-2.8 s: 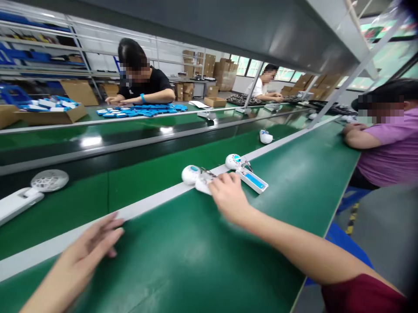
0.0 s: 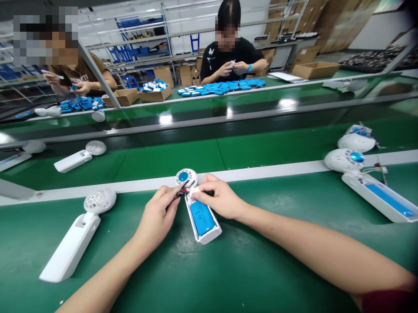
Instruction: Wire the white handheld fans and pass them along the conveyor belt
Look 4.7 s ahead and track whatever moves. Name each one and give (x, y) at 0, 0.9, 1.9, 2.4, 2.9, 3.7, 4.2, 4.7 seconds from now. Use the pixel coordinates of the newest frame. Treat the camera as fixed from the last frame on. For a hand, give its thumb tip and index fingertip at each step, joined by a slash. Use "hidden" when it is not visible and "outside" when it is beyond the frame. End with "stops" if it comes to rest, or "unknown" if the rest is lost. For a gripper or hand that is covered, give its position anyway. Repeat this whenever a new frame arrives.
white handheld fan with blue battery: (197, 207) (199, 209) (204, 204) (76, 168) stops
white handheld fan with blue battery: (357, 139) (357, 139) (357, 139) (357, 139) (274, 150) (243, 190) (216, 230) (212, 222)
left hand: (179, 199)/(186, 184) (187, 204)/(192, 191) (189, 208)/(195, 192) unknown
right hand: (193, 196)/(193, 202) (198, 198)/(202, 206) (199, 196)/(203, 203) (320, 144)/(328, 129) (262, 131)/(271, 149) (221, 160)/(219, 163) (220, 193)/(222, 177) (210, 217)/(210, 215)

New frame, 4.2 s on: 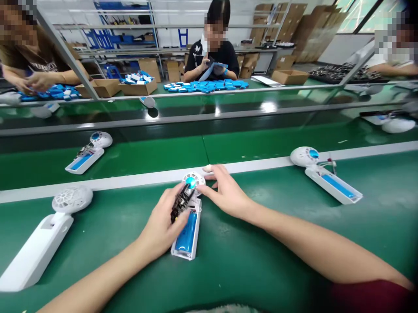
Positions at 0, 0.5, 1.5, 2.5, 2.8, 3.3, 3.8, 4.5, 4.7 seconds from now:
left hand: (186, 209)/(185, 183) (180, 203)/(190, 188) (184, 210)/(186, 209) (177, 207)/(192, 194) (177, 207)/(185, 205) (182, 210)/(188, 207) (182, 207)/(189, 197) (176, 213)/(187, 198) (181, 215)/(189, 204)
right hand: (201, 187)/(204, 172) (191, 210)/(191, 208) (192, 209)/(193, 214) (191, 210)/(192, 213) (188, 212)/(192, 213) (189, 208)/(191, 217) (192, 201)/(196, 208) (193, 207)/(198, 215) (193, 211)/(198, 220)

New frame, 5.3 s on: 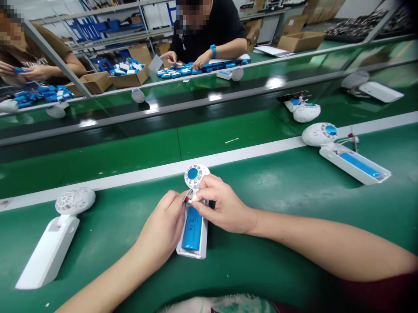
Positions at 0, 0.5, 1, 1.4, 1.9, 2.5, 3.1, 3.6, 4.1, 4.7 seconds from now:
white handheld fan with blue battery: (194, 212) (196, 217) (147, 146) (118, 141) stops
white handheld fan with blue battery: (302, 109) (302, 109) (302, 109) (245, 112) (193, 187) (187, 187) (194, 196) (195, 201) (195, 205) (192, 201)
left hand: (186, 207)/(195, 196) (185, 216)/(192, 197) (140, 156)/(136, 133) (168, 164)/(157, 139) (185, 196)/(192, 175) (187, 186)/(186, 180) (180, 189)/(188, 179) (185, 198)/(200, 191) (184, 197)/(187, 194) (182, 193)/(188, 175)
right hand: (195, 202)/(199, 210) (199, 206)/(206, 214) (229, 129)/(242, 108) (246, 129)/(255, 110) (222, 174)/(198, 161) (193, 187)/(194, 182) (195, 192)/(201, 198) (193, 199)/(192, 199) (193, 196)/(195, 200) (190, 190)/(194, 199)

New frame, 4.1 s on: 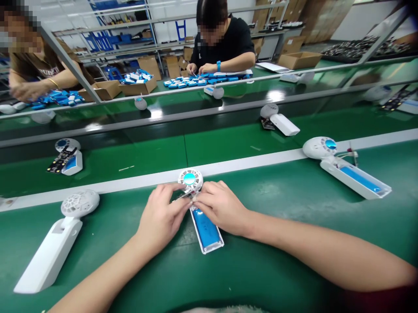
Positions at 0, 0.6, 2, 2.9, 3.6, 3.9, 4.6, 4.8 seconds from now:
white handheld fan with blue battery: (201, 211) (199, 208) (81, 155) stops
white handheld fan with blue battery: (279, 120) (279, 120) (234, 123) (208, 199) (200, 197) (202, 201) (205, 203) (206, 204)
left hand: (187, 204)/(191, 201) (186, 200)/(193, 182) (159, 156)/(151, 145) (193, 202)/(199, 198) (184, 191)/(188, 173) (187, 195)/(196, 181) stops
right hand: (196, 203)/(198, 207) (194, 197)/(198, 206) (230, 135)/(237, 126) (218, 203)/(216, 201) (197, 190)/(197, 197) (196, 192)/(194, 200) (197, 195)/(198, 203) (196, 195)/(200, 203)

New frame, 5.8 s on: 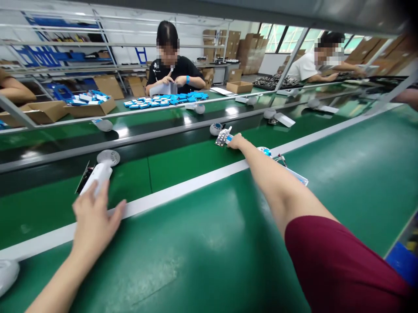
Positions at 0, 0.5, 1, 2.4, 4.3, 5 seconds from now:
white handheld fan with blue battery: (98, 175) (89, 184) (89, 184) (89, 184) hidden hidden
white handheld fan with blue battery: (200, 174) (151, 225) (145, 249) (153, 241) (36, 209) (36, 209)
white handheld fan with blue battery: (279, 117) (279, 117) (279, 117) (279, 117) hidden (164, 238)
left hand: (120, 200)/(105, 177) (166, 224)/(160, 196) (150, 226)/(158, 214) (154, 231)/(161, 208) (131, 199)/(125, 188) (155, 229)/(156, 200)

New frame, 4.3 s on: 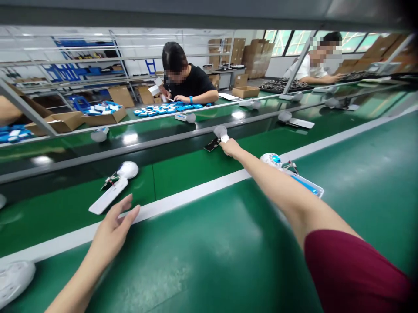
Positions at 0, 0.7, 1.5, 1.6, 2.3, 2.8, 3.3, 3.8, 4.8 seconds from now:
white handheld fan with blue battery: hidden (169, 249) (174, 244) (174, 244) (174, 244) (177, 244) (180, 244) (182, 244) (113, 183)
white handheld fan with blue battery: (295, 120) (295, 120) (295, 120) (295, 120) (295, 120) (295, 120) (295, 120) (295, 120) (226, 139)
left hand: (139, 205)/(134, 194) (161, 237)/(163, 208) (165, 238)/(167, 236) (166, 236)/(166, 234) (159, 238)/(168, 217) (161, 238)/(169, 216) (162, 239)/(170, 217) (162, 240)/(171, 217) (139, 209)/(126, 188)

